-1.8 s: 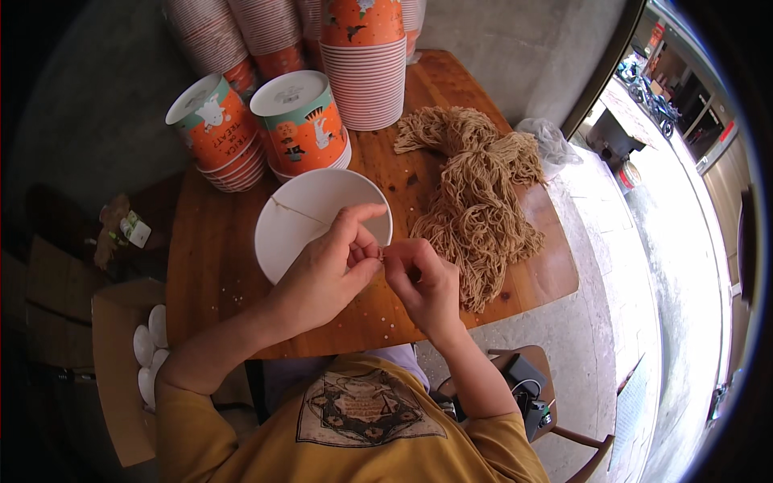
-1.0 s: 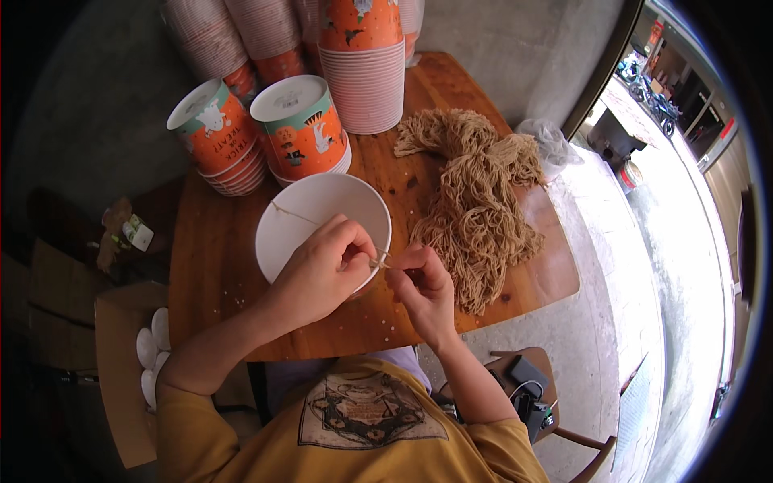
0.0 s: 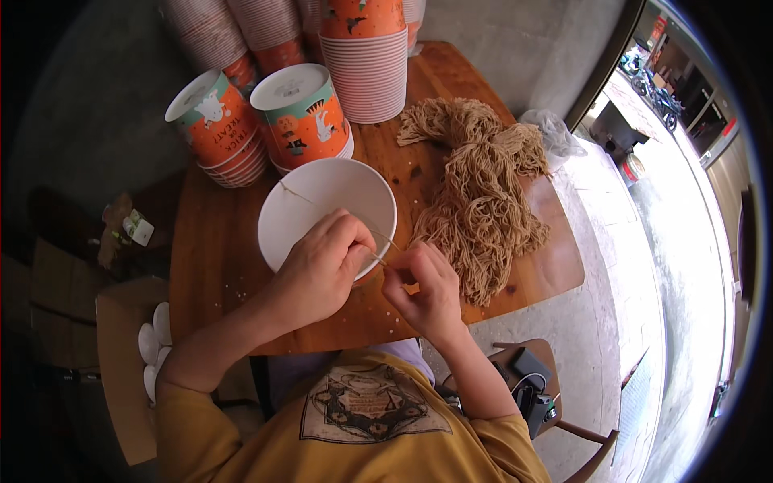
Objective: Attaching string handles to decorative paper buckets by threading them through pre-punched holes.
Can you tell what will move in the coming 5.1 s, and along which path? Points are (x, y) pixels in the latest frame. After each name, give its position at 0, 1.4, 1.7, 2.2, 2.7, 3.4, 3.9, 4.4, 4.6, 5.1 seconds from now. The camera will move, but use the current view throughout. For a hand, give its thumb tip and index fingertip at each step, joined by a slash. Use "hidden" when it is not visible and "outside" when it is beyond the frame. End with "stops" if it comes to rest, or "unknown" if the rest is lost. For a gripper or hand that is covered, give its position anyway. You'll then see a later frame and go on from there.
orange Halloween paper bucket: (326, 216) (308, 221) (304, 246) (290, 238) (272, 245) (161, 276) (194, 100) (196, 117) stops
tan twine string: (332, 213) (371, 249) (332, 258) (319, 246) (330, 235) hidden hidden hidden hidden hidden
left hand: (364, 247)/(359, 244) (346, 283)/(341, 266) (299, 290)/(303, 279) (312, 256)/(305, 255) (315, 298)/(300, 285) (160, 224)/(160, 214) (136, 262)/(137, 248) (241, 244)/(239, 227) (287, 204)/(272, 177) (314, 188)/(289, 157)
right hand: (388, 275)/(396, 269) (416, 258)/(417, 248) (351, 247)/(348, 238) (331, 243)/(335, 235) (343, 225)/(348, 220) (251, 241)/(262, 236) (230, 118)/(225, 128) (279, 169)/(278, 158) (298, 124)/(294, 106) (300, 106)/(299, 90)

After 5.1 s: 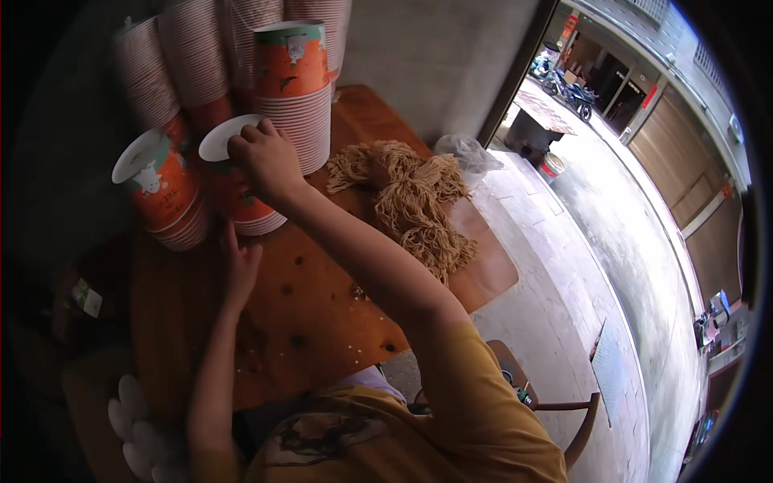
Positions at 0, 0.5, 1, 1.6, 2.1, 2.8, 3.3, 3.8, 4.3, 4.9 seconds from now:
orange Halloween paper bucket: (239, 171) (256, 160) (245, 106) (245, 167) (262, 263) stops
tan twine string: hidden hidden hidden hidden hidden hidden hidden (374, 260) (364, 289) (355, 317)
left hand: (257, 244)/(230, 217) (259, 242)/(237, 212) (197, 181)/(189, 162) (172, 221)/(178, 189) (270, 321)/(271, 311) (269, 344)/(271, 315) (304, 355)/(316, 337) (312, 357)/(323, 340) (302, 376)/(295, 347) (288, 374)/(282, 370)
right hand: (240, 167)/(238, 152) (253, 141)/(254, 133) (288, 111)/(285, 101) (358, 229)/(356, 216) (358, 261)/(357, 253) (368, 259)/(371, 256) (373, 241)/(371, 239) (362, 260)/(357, 248) (317, 372)/(316, 355) (305, 371)/(299, 362)

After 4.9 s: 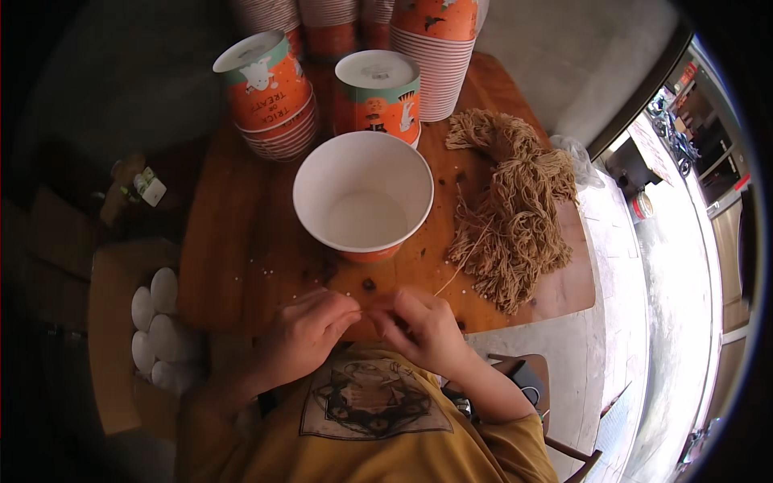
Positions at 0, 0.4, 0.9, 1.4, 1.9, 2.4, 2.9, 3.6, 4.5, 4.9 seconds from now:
orange Halloween paper bucket: (364, 197) (364, 197) (360, 211) (348, 210) (338, 204) (338, 203) (338, 201) (346, 197) (342, 198) (340, 194)
tan twine string: (451, 280) (421, 287) (421, 258) (386, 251) (386, 261) (398, 251) (377, 236) (389, 234) (382, 231) (381, 231)
left hand: (356, 316)/(351, 310) (350, 280)/(347, 279) (323, 224)/(333, 214) (337, 224)/(348, 204) (356, 238)/(362, 224) (360, 242)/(364, 225) (371, 244)/(379, 220) (382, 244)/(387, 226) (366, 235)/(366, 216) (367, 243)/(381, 216)
right hand: (374, 319)/(372, 307) (403, 290)/(407, 290) (423, 259)/(421, 262) (388, 253)/(394, 250) (384, 264)/(392, 259) (383, 253)/(395, 251) (379, 240)/(391, 241) (389, 238)/(387, 242) (384, 233)/(388, 236) (381, 231)/(384, 235)

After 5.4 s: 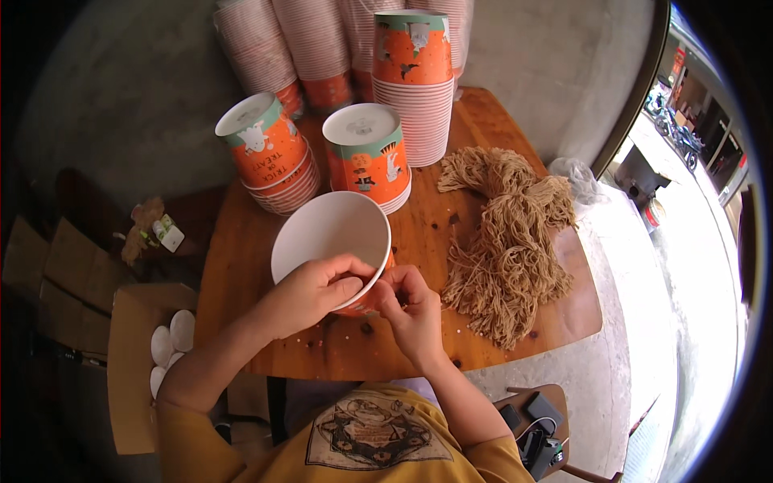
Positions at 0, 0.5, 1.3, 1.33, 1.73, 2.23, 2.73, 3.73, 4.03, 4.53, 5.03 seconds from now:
tan twine string: (377, 280) (390, 285) (387, 269) (388, 269) (385, 263) (397, 258) (383, 264) (392, 283) (387, 286) (401, 281) (404, 282)
left hand: (362, 283)/(370, 276) (378, 273)/(372, 270) (380, 274)/(387, 268) (381, 274)/(387, 269) (392, 279)/(397, 278) (389, 270)/(385, 285) (378, 274)/(389, 265) (377, 280)/(380, 275) (376, 283)/(376, 276) (387, 285)/(386, 276) (392, 279)/(391, 268)
right hand: (377, 284)/(381, 286) (399, 287)/(403, 286) (389, 271)/(392, 268) (392, 271)/(395, 268) (397, 232)/(383, 227) (410, 269)/(414, 267) (386, 291)/(388, 288) (391, 291)/(400, 287) (390, 294)/(396, 291) (398, 289)/(405, 286) (408, 286)/(416, 273)

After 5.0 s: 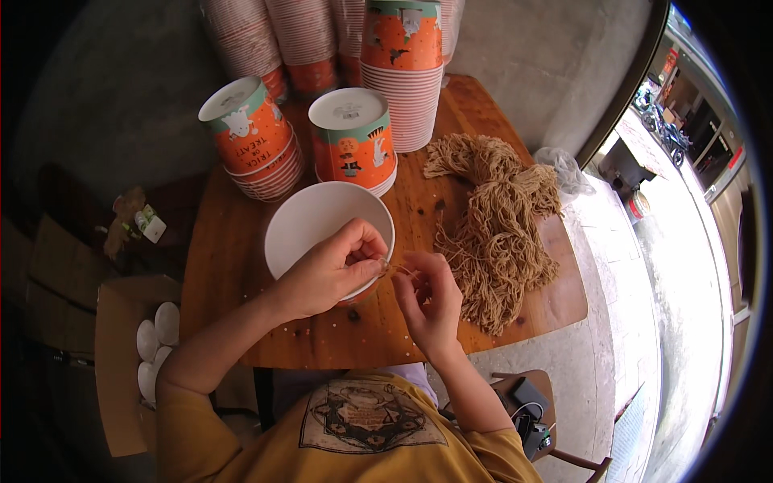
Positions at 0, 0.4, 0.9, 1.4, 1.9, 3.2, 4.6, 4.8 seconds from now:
tan twine string: (394, 268) (383, 275) (376, 276) (382, 277) (380, 275) (387, 283) (344, 244) (344, 237)
left hand: (382, 265)/(381, 254) (376, 281)/(383, 259) (357, 271)/(362, 265) (373, 274)/(367, 271) (375, 272)/(370, 271) (367, 296)/(356, 269) (320, 297)/(316, 275) (325, 296)/(324, 278)
right hand: (397, 272)/(405, 260) (390, 275)/(396, 269) (388, 281)/(393, 274) (392, 287)/(398, 279) (378, 285)/(387, 270) (407, 303)/(414, 296) (367, 213)/(374, 212) (364, 213)/(371, 211)

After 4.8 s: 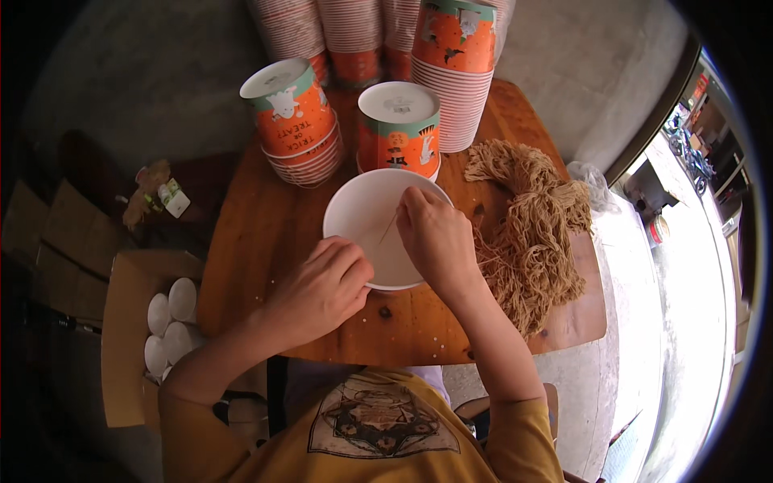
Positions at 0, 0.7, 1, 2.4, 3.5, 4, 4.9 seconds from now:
orange Halloween paper bucket: (384, 229) (399, 231) (369, 225) (377, 227) (352, 220) stops
tan twine string: (386, 232) (409, 207) (381, 194) (437, 217) (384, 188) stops
left hand: (361, 289)/(364, 272) (332, 248)/(338, 247) (311, 206)/(319, 199) (400, 259)/(395, 246) (361, 262)/(368, 249) stops
right hand: (408, 209)/(415, 208) (443, 178)/(434, 186) (508, 187)/(498, 186) (452, 259)/(453, 262) (374, 289)/(378, 279) stops

